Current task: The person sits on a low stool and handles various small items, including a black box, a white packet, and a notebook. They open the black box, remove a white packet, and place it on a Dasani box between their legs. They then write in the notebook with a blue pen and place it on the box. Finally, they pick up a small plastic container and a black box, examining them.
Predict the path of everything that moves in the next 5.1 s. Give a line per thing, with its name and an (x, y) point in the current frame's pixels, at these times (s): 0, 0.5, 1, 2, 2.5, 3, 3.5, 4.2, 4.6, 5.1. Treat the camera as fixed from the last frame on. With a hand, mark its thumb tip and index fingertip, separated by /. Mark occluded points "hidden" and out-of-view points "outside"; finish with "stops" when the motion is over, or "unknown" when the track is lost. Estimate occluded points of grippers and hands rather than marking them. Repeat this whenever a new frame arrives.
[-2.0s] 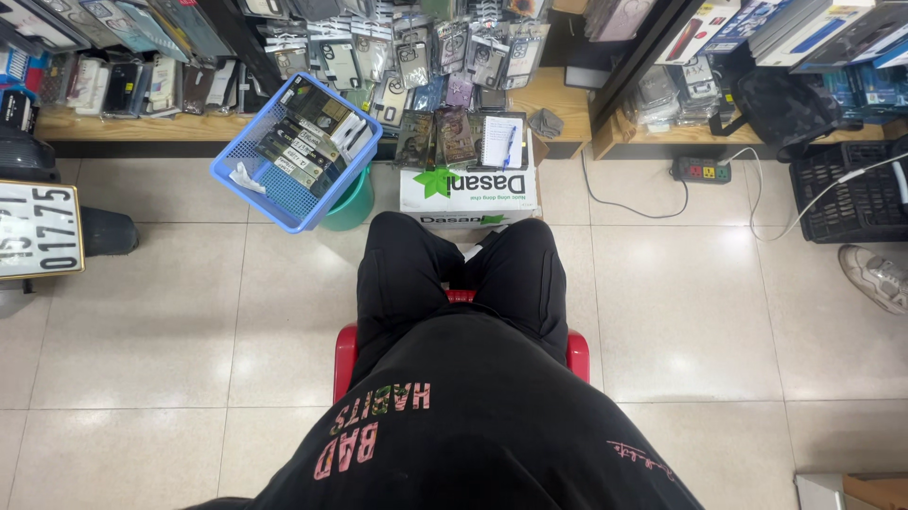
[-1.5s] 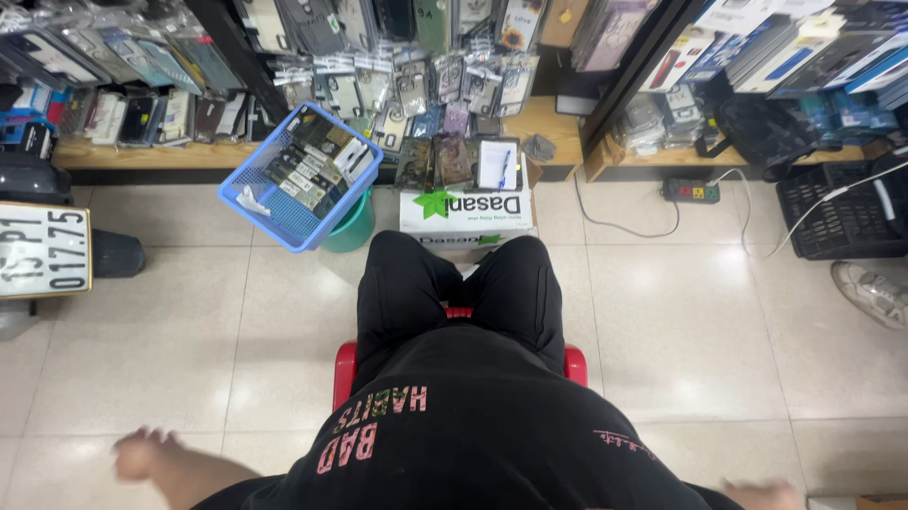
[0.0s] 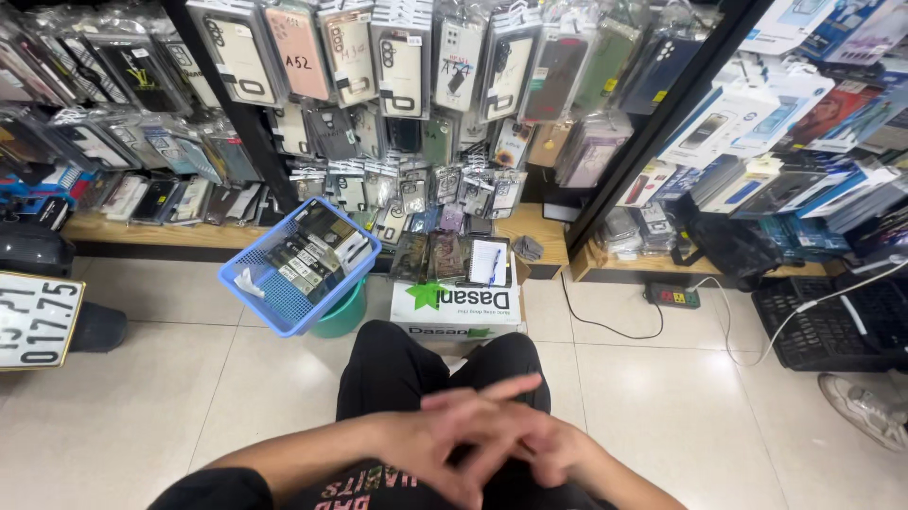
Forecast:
holographic screen protector box: (325, 225) (325, 225) (325, 225) (325, 225) (325, 225) (325, 225) (319, 214) (309, 217) (330, 237) (425, 283)
left hand: outside/(542, 432) (530, 475)/(519, 401) (493, 444)/(485, 409) (389, 368)/(393, 355) (301, 278)/(299, 272) (319, 263)/(305, 256) (361, 223)/(307, 234) (309, 212)/(300, 198) (322, 229)/(343, 221) (389, 285)/(427, 278)
right hand: (561, 485)/(453, 440) (479, 364)/(479, 431) (449, 397)/(429, 352) (489, 412)/(497, 382) (492, 380)/(508, 351) (490, 377)/(508, 352) (490, 373)/(505, 348) (494, 371)/(508, 349) (498, 366)/(511, 349) (470, 332)/(474, 305)

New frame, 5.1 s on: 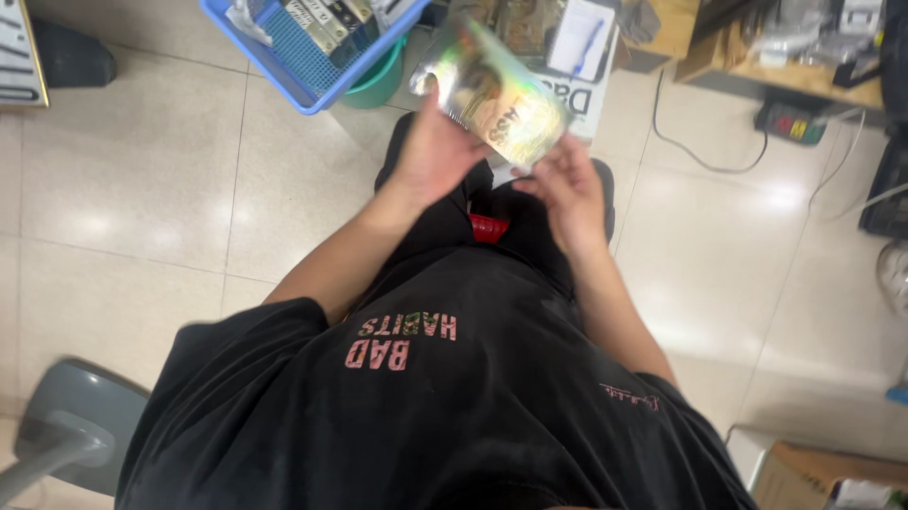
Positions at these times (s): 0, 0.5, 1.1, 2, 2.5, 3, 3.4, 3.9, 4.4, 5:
holographic screen protector box: (491, 93) (554, 172) (542, 205) (518, 232) (509, 239) (505, 237) (504, 234) (512, 232) (493, 235) (513, 194)
left hand: (437, 88)/(492, 78) (447, 167)/(497, 176) (522, 234)/(520, 197) (531, 252)/(519, 210) (523, 261)/(517, 219) (520, 260)/(521, 214) (514, 262)/(517, 215) (519, 253)/(519, 210) (496, 253)/(497, 215) (522, 185)/(523, 160)
right hand: (538, 173)/(550, 132) (609, 133)/(624, 111) (556, 222)/(574, 190) (563, 247)/(558, 210) (552, 253)/(547, 215) (540, 258)/(541, 217) (534, 248)/(537, 211) (542, 229)/(542, 204) (523, 211)/(509, 211) (534, 181)/(500, 188)

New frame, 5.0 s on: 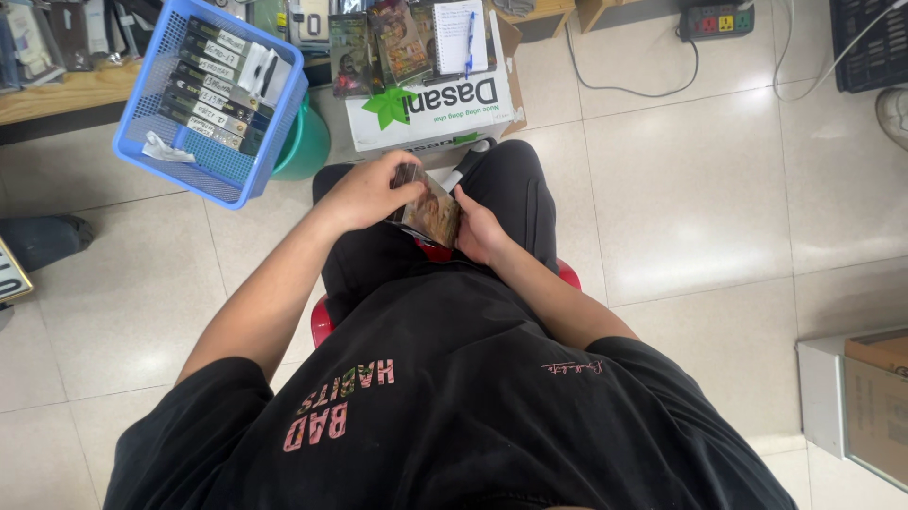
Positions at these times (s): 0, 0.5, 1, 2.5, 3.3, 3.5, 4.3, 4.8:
holographic screen protector box: (426, 207) (398, 177) (375, 192) (317, 171) (358, 146) (361, 147) (320, 90) (322, 50)
white sleeve packet: hidden (456, 201) (462, 192) (477, 157) (446, 176) (435, 179) (406, 146) (409, 144)
left hand: (425, 197)/(422, 173) (401, 160)/(390, 131) (369, 184)/(357, 172) (303, 173)/(336, 165) (396, 205)/(402, 183) (404, 187)/(410, 182) (388, 160)/(390, 149) (372, 159)/(353, 138)
right hand: (454, 185)/(433, 202) (470, 167)/(445, 184) (450, 179)/(450, 178) (504, 162)/(493, 147) (479, 170)/(474, 162) (469, 174)/(467, 164) (462, 168)/(453, 158) (426, 149)/(431, 150)

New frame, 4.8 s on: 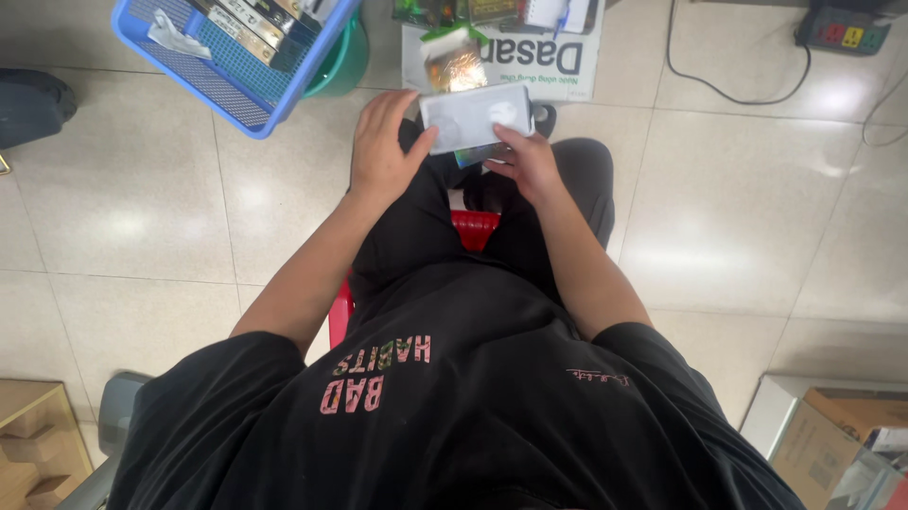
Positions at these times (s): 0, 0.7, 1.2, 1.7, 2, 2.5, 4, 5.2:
holographic screen protector box: (460, 71) (433, 58) (441, 53) (390, 57) stops
white sleeve packet: (477, 118) (468, 52) (491, 56) (485, 69) (487, 77) (453, 58) (436, 56) (436, 56)
small white spiral notebook: (558, 13) (558, 13) (558, 13) (558, 13) (558, 13) (558, 13) (558, 13) outside
blue pen: (562, 18) (562, 18) (562, 18) (562, 18) (562, 18) (562, 18) (562, 18) outside
left hand: (436, 136)/(419, 102) (414, 134)/(412, 132) stops
right hand: (497, 134)/(498, 128) (478, 52)/(481, 42) (500, 52)/(507, 50) (494, 62)/(499, 58) (500, 70)/(504, 67) (473, 73)/(477, 77) (472, 7)/outside (530, 43)/outside

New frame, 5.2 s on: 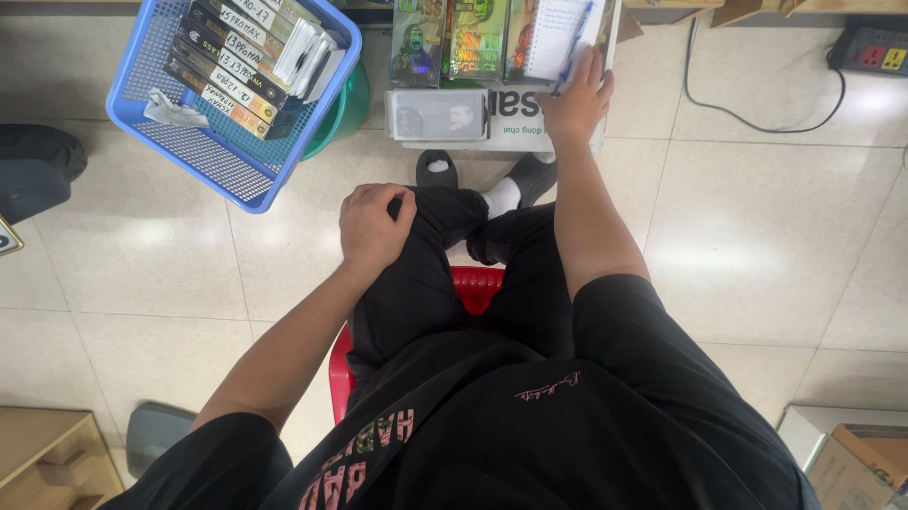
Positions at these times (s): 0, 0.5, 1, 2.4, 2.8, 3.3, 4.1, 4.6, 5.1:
white sleeve packet: (440, 115) (440, 115) (440, 115) (503, 314) (519, 356) (522, 373) (489, 417) (489, 394) (468, 346)
black glass screen protector: hidden hidden hidden hidden (557, 326) (534, 356) (497, 404) (482, 382) (462, 341)
small white spiral notebook: (562, 38) (541, 45) (540, 49) hidden hidden hidden hidden hidden hidden
blue pen: (575, 45) (545, 48) (536, 51) hidden hidden hidden hidden hidden hidden
left hand: (411, 203)/(413, 207) (413, 203)/(415, 206) (415, 200)/(416, 206) (498, 333)/(554, 344) (515, 402)/(549, 374) (522, 432)/(559, 397) (455, 384)/(544, 403) (436, 398)/(488, 319) (409, 320)/(461, 330)
right hand: (539, 95)/(598, 44) (517, 82)/(534, 83) (493, 125)/(499, 116) (558, 328)/(562, 327) (570, 355)/(567, 343) unknown

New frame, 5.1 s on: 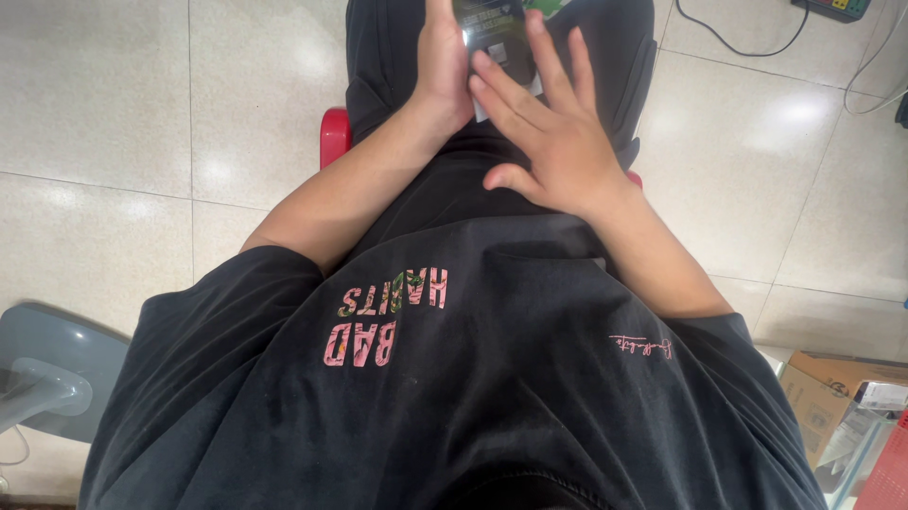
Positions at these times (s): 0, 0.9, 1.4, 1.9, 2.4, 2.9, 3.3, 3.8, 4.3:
white sleeve packet: (482, 109) (496, 156) (497, 144) (480, 146) (531, 33) (491, 50) (489, 121) hidden hidden
black glass screen protector: (495, 31) (521, 69) (512, 62) (509, 56) (493, 42) (561, 33) (509, 52) (522, 87) (493, 59)
left hand: outside/(497, 13) outside/(564, 83) outside/(555, 62) outside/(546, 51) outside/(515, 5) outside outside/(559, 17) (513, 10)/(564, 82) (480, 10)/(536, 22)
right hand: (486, 193)/(472, 89) (561, 114)/outside (562, 164)/(543, 64) (514, 194)/(475, 128) (483, 132)/(488, 78) (586, 68)/(582, 115) (536, 104)/(538, 136) (560, 124)/(564, 13) (539, 201)/(488, 160)

